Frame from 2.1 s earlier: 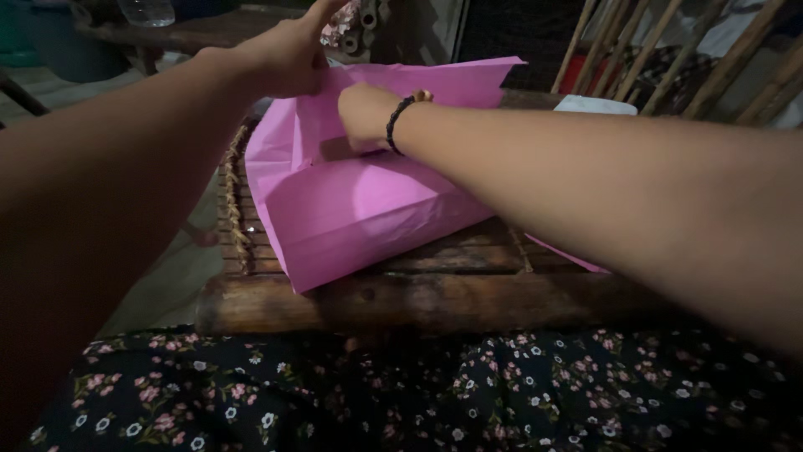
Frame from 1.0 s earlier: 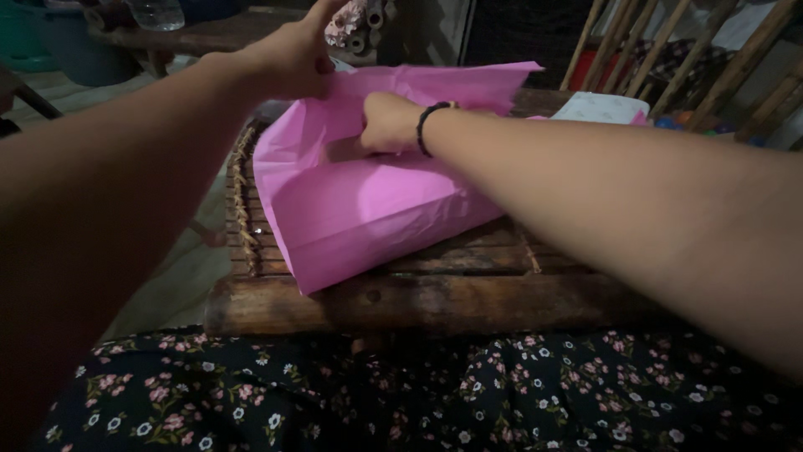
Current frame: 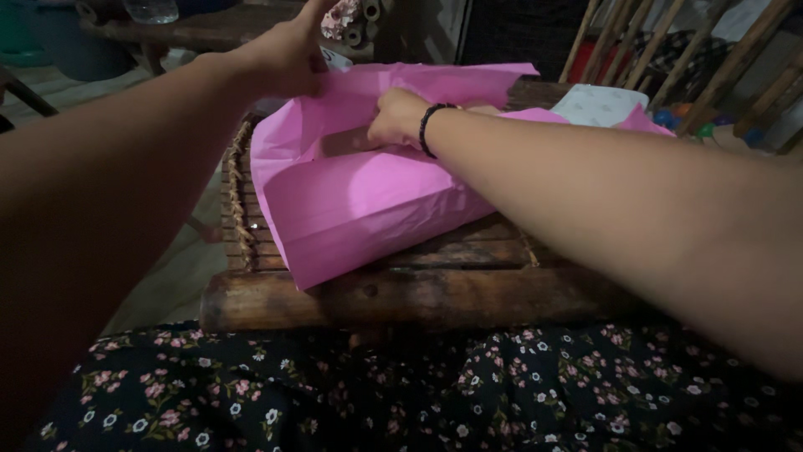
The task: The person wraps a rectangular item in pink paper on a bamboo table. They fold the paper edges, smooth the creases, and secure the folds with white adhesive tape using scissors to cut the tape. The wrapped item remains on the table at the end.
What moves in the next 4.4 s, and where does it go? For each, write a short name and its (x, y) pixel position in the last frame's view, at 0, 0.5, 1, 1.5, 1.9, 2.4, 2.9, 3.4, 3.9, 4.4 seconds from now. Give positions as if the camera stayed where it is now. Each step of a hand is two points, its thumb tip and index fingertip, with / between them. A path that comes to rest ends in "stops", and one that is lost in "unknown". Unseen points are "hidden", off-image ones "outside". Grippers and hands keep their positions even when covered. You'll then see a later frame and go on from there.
box wrapped in pink paper: (383, 180) (384, 181) (378, 182) (381, 178) (394, 172) (398, 168) (398, 167) (405, 161) (409, 159) (410, 173)
white tape backing scrap: hidden hidden hidden hidden (384, 121) (500, 224) (497, 244) stops
left hand: (319, 89)/outside (325, 92)/(338, 8) (326, 88)/(344, 1) (326, 90)/outside (319, 89)/outside (320, 79)/(323, 67) (323, 73)/(338, 51) (322, 72)/(331, 56) (321, 74)/(339, 59) (333, 128)/(381, 32)
right hand: (361, 146)/(378, 131) (359, 134)/(366, 123) (326, 158)/(349, 117) (346, 135)/(362, 121) (379, 109)/(385, 110) (499, 96)/(511, 111) (463, 103)/(449, 78) (455, 90)/(443, 61) (479, 59)/(480, 50) (488, 88)/(491, 83)

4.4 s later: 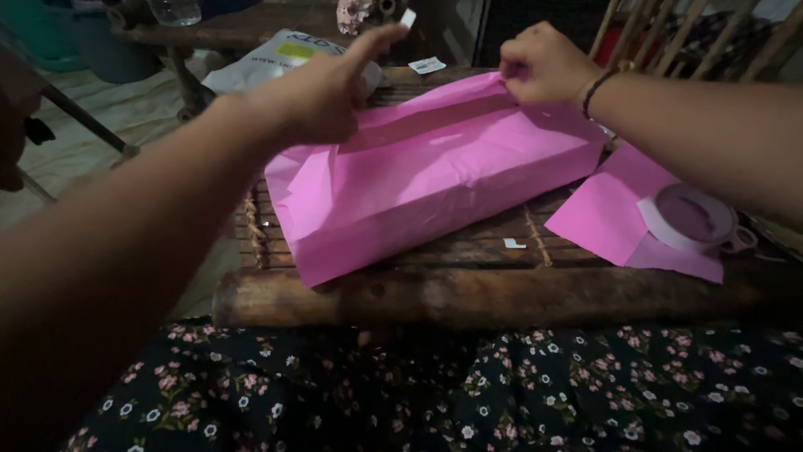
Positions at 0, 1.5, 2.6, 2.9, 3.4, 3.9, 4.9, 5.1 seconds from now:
small piece of white tape: (408, 18) (345, 58) (330, 65) (334, 89) (326, 91) (285, 88) (360, 40) (422, 47)
left hand: (349, 125)/(397, 27) (305, 153)/(340, 64) (279, 173)/(325, 71) (276, 190)/(326, 96) (275, 187)/(317, 101) (259, 183)/(284, 98) (369, 131)/(349, 49) (411, 112)/(417, 54)
right hand: (509, 82)/(512, 76) (455, 128)/(440, 119) (464, 132)/(444, 128) (463, 148)/(463, 144) (365, 149)/(362, 130) (413, 135)/(420, 120) (504, 114)/(505, 120) (525, 68)/(520, 70)

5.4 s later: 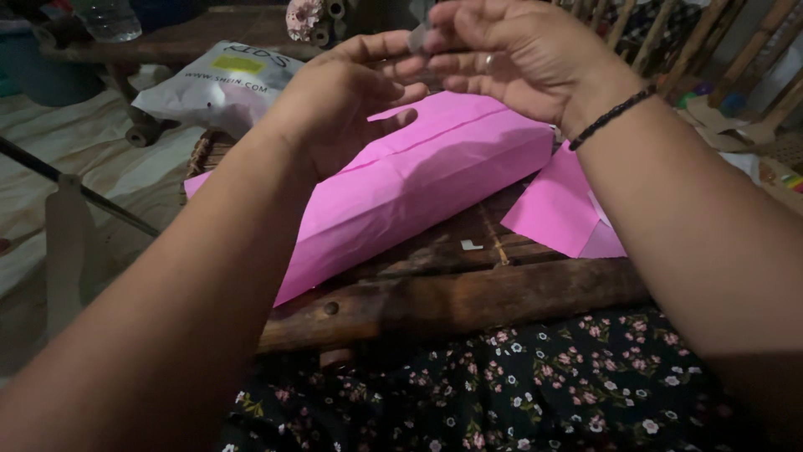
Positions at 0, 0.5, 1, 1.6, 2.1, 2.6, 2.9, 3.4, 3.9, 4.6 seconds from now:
box wrapped in pink paper: (391, 182) (391, 182) (391, 182) (400, 186) (404, 186) stops
small piece of white tape: (418, 40) (465, 57) (584, 37) (522, 35) (478, 33) (483, 45) (459, 97) (441, 120) stops
left hand: (395, 92)/(410, 42) (438, 70)/(464, 65) (409, 76)/(407, 59) (431, 148)/(410, 74) (430, 136)/(401, 53) (417, 113)/(380, 58) (412, 108)/(373, 69) (414, 103)/(377, 68) (419, 106)/(379, 61) (415, 111)/(383, 65)
right hand: (464, 14)/(444, 19) (471, 53)/(472, 56) (574, 47)/(566, 43) (510, 76)/(508, 80) (464, 53)/(466, 48) (487, 53)/(488, 46) (470, 90)/(465, 97) (444, 114)/(446, 114) (447, 128)/(462, 115) (461, 118)/(474, 106)

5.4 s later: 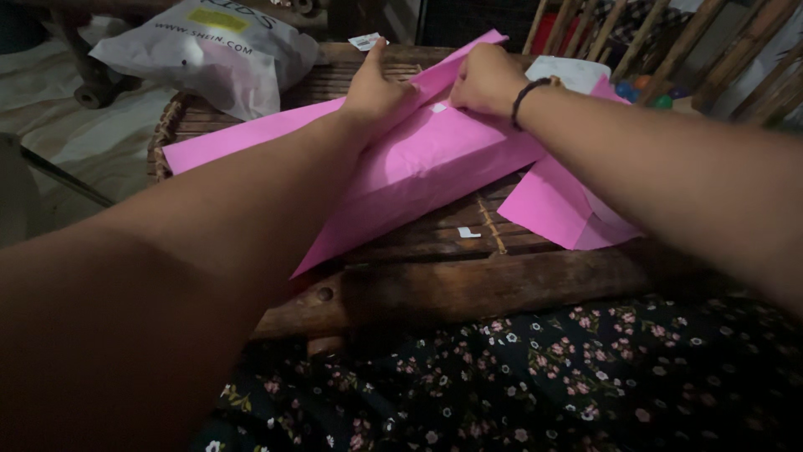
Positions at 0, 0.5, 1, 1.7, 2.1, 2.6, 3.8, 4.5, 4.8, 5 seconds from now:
box wrapped in pink paper: (399, 166) (399, 165) (398, 161) (397, 159) (397, 164) (397, 163) (392, 161) (393, 159) (379, 148) (367, 151)
small piece of white tape: (438, 108) (438, 108) (438, 108) (437, 100) (436, 108) (472, 96) (584, 182) (578, 207) hidden hidden
left hand: (412, 90)/(374, 38) (410, 94)/(374, 40) (409, 93)/(376, 37) (404, 89)/(373, 43) (411, 92)/(374, 38) (410, 91)/(380, 34) (466, 117)/(473, 98) (459, 116)/(433, 89) (352, 105)/(277, 71) (349, 127)/(278, 98)
right hand: (455, 97)/(461, 97) (455, 109)/(463, 100) (458, 94)/(453, 93) (451, 94)/(451, 88) (437, 109)/(439, 102) (482, 104)/(476, 94) (590, 187)/(587, 182) (575, 186)/(576, 190) (481, 79)/(480, 76) (423, 93)/(442, 72)

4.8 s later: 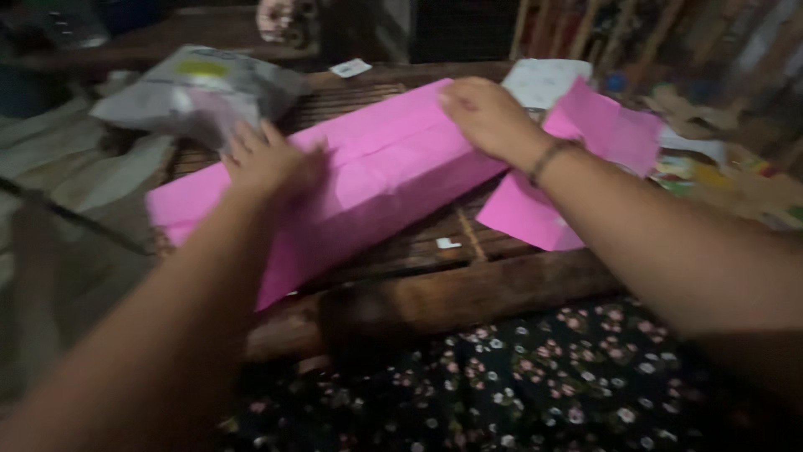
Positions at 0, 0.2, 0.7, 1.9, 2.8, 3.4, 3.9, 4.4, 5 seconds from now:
box wrapped in pink paper: (358, 176) (349, 178) (340, 183) (337, 188) (370, 174) (372, 174) (372, 168) (393, 170) (418, 163)
left hand: (326, 139)/(257, 115) (326, 159)/(260, 140) (272, 177)/(206, 176) (198, 219)/(179, 228) (260, 242)/(229, 238) (252, 213)/(248, 174) (281, 234)/(253, 213) (352, 257)/(325, 253) (387, 237)/(417, 222)
right hand: (446, 102)/(447, 99) (397, 119)/(415, 96) (392, 127)/(426, 97) (417, 141)/(425, 126) (262, 294)/(278, 273) (265, 304)/(299, 281) (337, 294)/(344, 278) (445, 271)/(450, 268) (484, 252)/(474, 236)

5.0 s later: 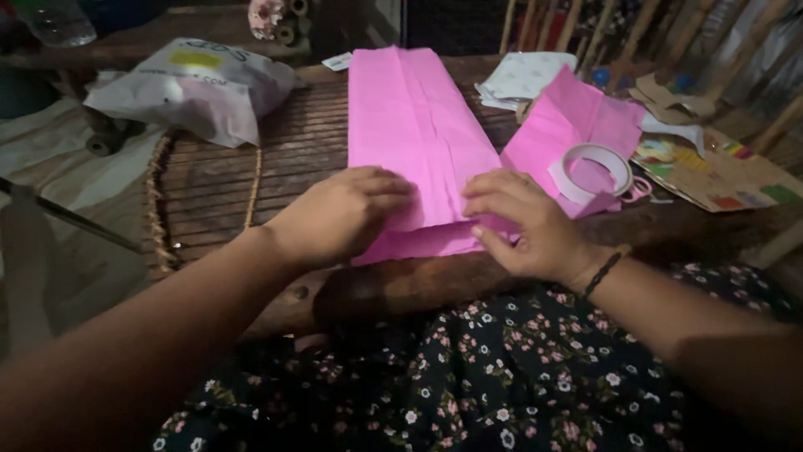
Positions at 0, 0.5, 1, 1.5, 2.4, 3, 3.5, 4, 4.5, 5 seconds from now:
left hand: (383, 216)/(413, 202) (399, 238)/(440, 219) (434, 235)/(439, 218) (427, 199)/(443, 136) (416, 216)/(420, 206) (442, 257)/(420, 213) (405, 209)/(417, 196) (394, 211)/(408, 191) (404, 201)/(396, 197) (443, 148)/(425, 116)
right hand: (477, 231)/(468, 215) (489, 252)/(462, 217) (491, 270)/(466, 259) (491, 262)/(453, 252) (470, 262)/(464, 250) (470, 207)/(465, 201) (453, 217)/(468, 203) (458, 191)/(473, 198) (459, 193)/(474, 202) (461, 227)/(460, 212)

